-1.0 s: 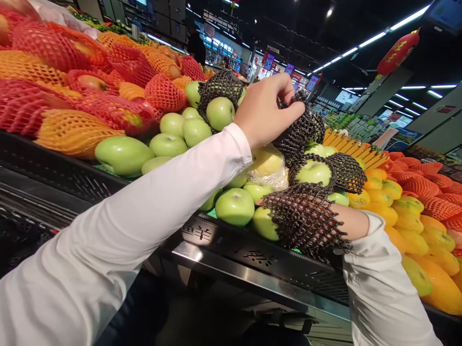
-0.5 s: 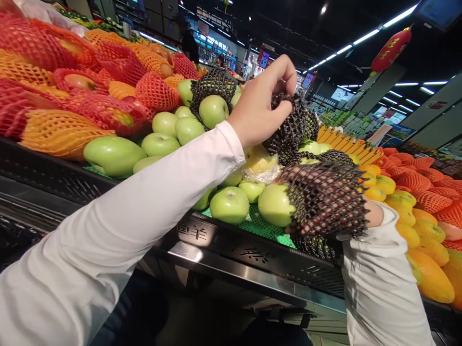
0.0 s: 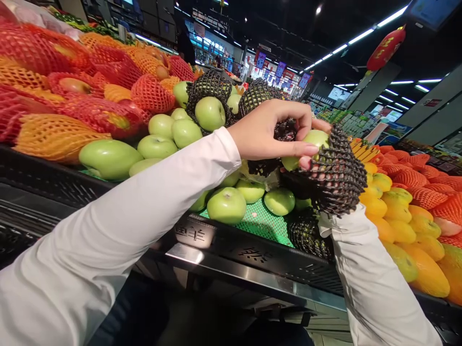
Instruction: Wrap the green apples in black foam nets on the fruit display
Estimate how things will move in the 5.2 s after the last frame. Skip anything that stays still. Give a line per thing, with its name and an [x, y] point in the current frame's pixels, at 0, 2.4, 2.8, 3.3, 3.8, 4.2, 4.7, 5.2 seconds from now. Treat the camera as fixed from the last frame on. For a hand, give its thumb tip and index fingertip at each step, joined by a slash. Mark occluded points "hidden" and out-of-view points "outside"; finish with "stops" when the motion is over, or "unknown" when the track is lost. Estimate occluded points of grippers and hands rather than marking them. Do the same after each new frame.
green apple: [312, 149] [307, 98] [302, 71] [327, 140] [299, 166] [267, 204] [263, 214] [263, 211]
black foam net: [336, 175] [322, 103] [313, 83] [316, 140] [289, 150] [260, 200] [259, 206] [260, 205]
black foam net: [278, 139] [273, 154] [290, 144] [287, 140] [270, 103] [270, 103] [270, 105] [267, 97]
left hand: [317, 149]/[300, 144] [306, 137]/[309, 85] [296, 125]/[300, 42] [314, 174]/[342, 113] [288, 125]/[289, 95] [278, 123]/[283, 95] [289, 121]/[285, 98] [287, 103]/[287, 90]

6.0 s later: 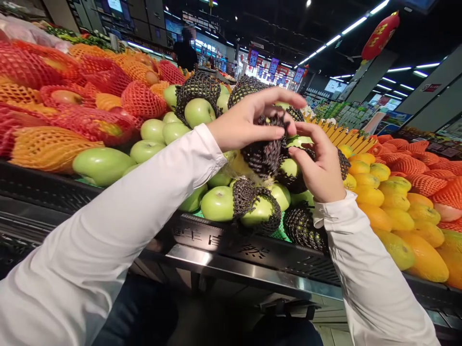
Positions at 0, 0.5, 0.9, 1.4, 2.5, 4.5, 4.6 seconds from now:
black foam net: [267, 144] [279, 141] [288, 136] [312, 155] [310, 143] [273, 95] [262, 126]
yellow fruit in plastic wrap: [244, 165] [244, 165] [244, 165] [244, 165] [269, 89] [274, 108] [281, 135]
left hand: [299, 139]/[309, 115] [290, 140]/[284, 124] [293, 118]/[277, 126] [283, 137]/[269, 138] [276, 85]/[270, 88] unknown
right hand: [289, 149]/[289, 128] [288, 145]/[297, 127] [323, 127]/[314, 110] [297, 148]/[284, 124] [287, 142]/[287, 122] [274, 156]/[289, 113] [267, 167]/[280, 121]

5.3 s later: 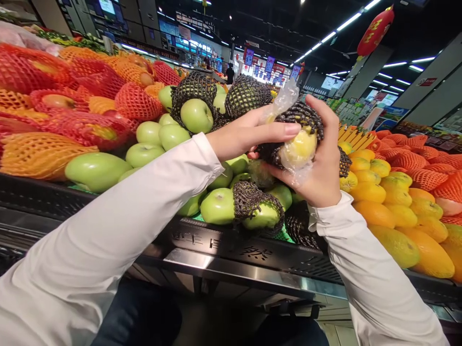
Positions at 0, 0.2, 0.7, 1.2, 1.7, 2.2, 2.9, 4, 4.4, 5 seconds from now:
black foam net: [292, 127] [296, 128] [307, 121] [305, 127] [307, 132] [296, 128] [289, 130] [292, 131] [281, 133] [297, 128]
yellow fruit in plastic wrap: [297, 142] [298, 142] [315, 132] [319, 133] [315, 137] [300, 144] [296, 147] [299, 152] [292, 151] [301, 149]
left hand: [299, 127]/[299, 127] [298, 125]/[285, 123] [294, 143]/[279, 140] [295, 130]/[270, 124] [283, 135]/[286, 108] [299, 124]/[281, 107] [296, 101]/[282, 108] [298, 126]/[278, 108] [290, 98]/[269, 113] [298, 150]/[282, 141]
right hand: [261, 169]/[304, 100] [266, 163]/[302, 115] [275, 151]/[320, 113] [275, 151]/[321, 115] [283, 148]/[315, 111] [286, 145]/[300, 116] [290, 144]/[292, 112] [289, 144]/[292, 116] [281, 152]/[289, 119] [282, 147]/[297, 117]

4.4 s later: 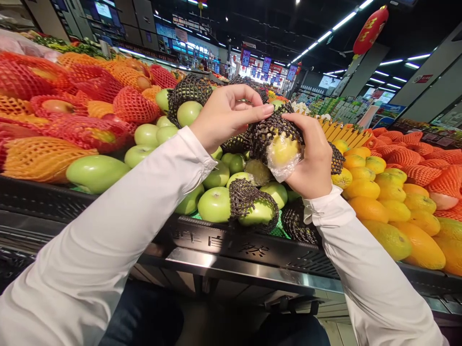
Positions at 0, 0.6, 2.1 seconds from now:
black foam net: [273, 133] [287, 127] [267, 131]
yellow fruit in plastic wrap: [282, 149] [290, 147] [254, 133]
left hand: [279, 99]/[261, 113] [288, 148]/[274, 141] [257, 152]/[263, 113]
right hand: [274, 151]/[279, 119] [275, 146]/[287, 117] [310, 138]/[337, 97]

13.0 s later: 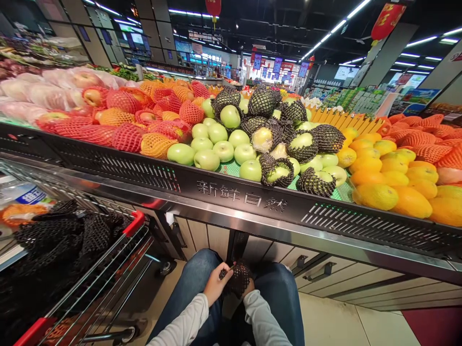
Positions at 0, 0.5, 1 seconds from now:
left hand: [234, 269]/[228, 276] [230, 263]/[229, 262] [237, 269]/[237, 269]

